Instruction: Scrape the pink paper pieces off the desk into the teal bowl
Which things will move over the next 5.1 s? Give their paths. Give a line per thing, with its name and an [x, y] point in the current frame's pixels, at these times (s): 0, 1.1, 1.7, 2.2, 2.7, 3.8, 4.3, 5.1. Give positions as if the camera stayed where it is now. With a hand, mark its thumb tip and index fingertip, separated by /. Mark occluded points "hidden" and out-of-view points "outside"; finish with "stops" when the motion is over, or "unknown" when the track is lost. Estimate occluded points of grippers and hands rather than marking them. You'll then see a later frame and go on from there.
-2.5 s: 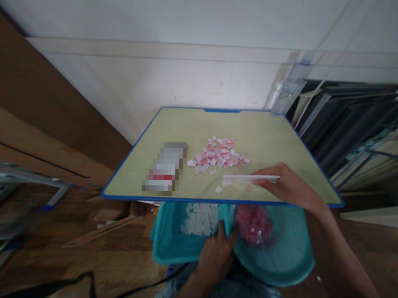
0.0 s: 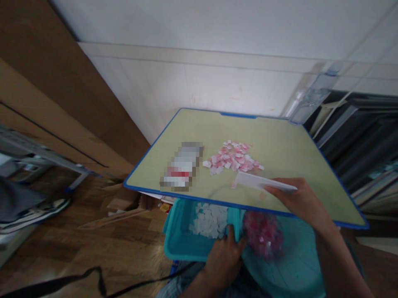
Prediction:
white plastic scraper card: [265, 183] [278, 190] [228, 197] [241, 176] [246, 173] [246, 185] [243, 188] [242, 191]
right hand: [268, 185]/[263, 188] [280, 194]/[272, 194] [231, 197]/[223, 197] [244, 183]/[238, 183] [250, 179]/[245, 178] [248, 190]/[246, 194] [245, 193]/[242, 196] [243, 193]/[238, 192]

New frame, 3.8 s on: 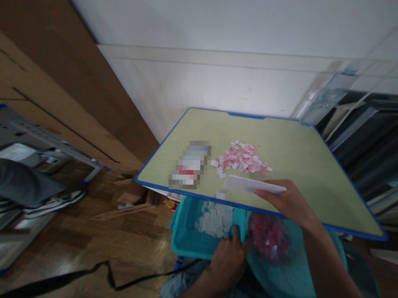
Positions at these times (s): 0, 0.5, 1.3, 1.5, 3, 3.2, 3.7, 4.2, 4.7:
white plastic scraper card: [254, 186] [251, 189] [249, 191] [249, 190] [258, 185] [254, 194] [260, 179] [253, 194] [254, 178]
right hand: [256, 191]/[253, 195] [253, 194]/[250, 197] [251, 194]/[245, 192] [252, 194]/[245, 192] [259, 192]/[255, 193] [255, 198]/[253, 202] [263, 185]/[261, 188] [258, 199]/[257, 201] [259, 184]/[258, 188]

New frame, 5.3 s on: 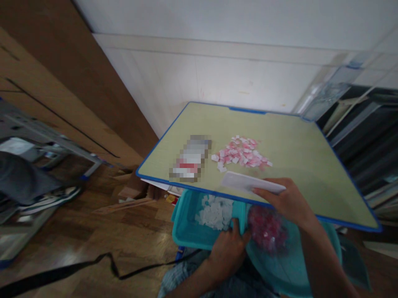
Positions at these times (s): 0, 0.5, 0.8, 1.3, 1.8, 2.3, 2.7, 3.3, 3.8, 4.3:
white plastic scraper card: [251, 185] [251, 170] [253, 175] [244, 186] [236, 182] [262, 175] [266, 176] [301, 174] [289, 167] [296, 162]
right hand: [253, 189]/[251, 192] [254, 173]/[249, 172] [252, 179]/[248, 180] [247, 190]/[245, 194] [242, 187]/[243, 190] [264, 180]/[267, 188] [271, 182]/[274, 189] [304, 179]/[301, 180] [296, 173]/[291, 175] [298, 167]/[295, 171]

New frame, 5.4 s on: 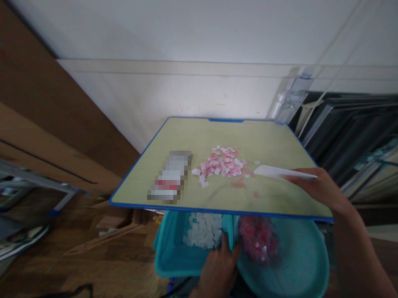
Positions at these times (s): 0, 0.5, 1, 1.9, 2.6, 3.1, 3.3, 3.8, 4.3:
white plastic scraper card: [284, 173] [287, 185] [275, 176] [304, 197] [227, 196] [228, 189] [225, 193] [220, 195] [220, 200]
right hand: [286, 178]/[282, 180] [292, 191]/[293, 192] [280, 182]/[278, 183] [308, 202]/[304, 203] [231, 198]/[233, 205] [231, 192]/[235, 200] [228, 196]/[234, 205] [224, 197]/[226, 206] [223, 201]/[223, 207]

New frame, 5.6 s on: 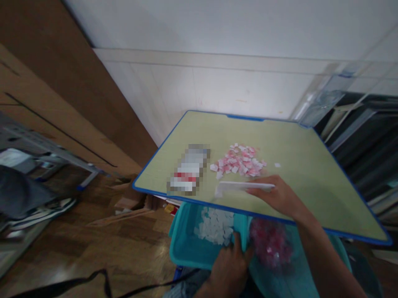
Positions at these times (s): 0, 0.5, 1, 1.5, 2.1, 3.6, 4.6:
white plastic scraper card: [245, 186] [249, 191] [249, 188] [261, 189] [270, 188] [254, 205] [259, 186]
right hand: [249, 190]/[245, 192] [248, 192]/[243, 192] [249, 191]/[243, 193] [259, 189]/[252, 189] [269, 193]/[258, 192] [254, 205]/[244, 208] [259, 193]/[258, 198]

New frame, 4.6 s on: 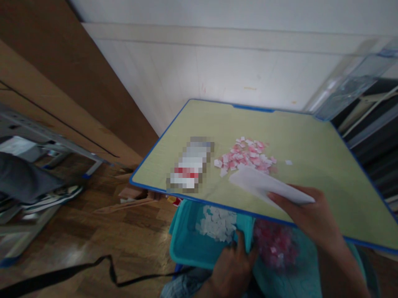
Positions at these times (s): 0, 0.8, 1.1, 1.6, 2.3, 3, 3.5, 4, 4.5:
white plastic scraper card: [269, 186] [322, 189] [338, 190] [309, 178] [310, 187] [297, 199] [311, 197] [315, 203] [308, 180]
left hand: [247, 261]/[255, 247] [243, 259]/[256, 244] [241, 259]/[254, 244] stops

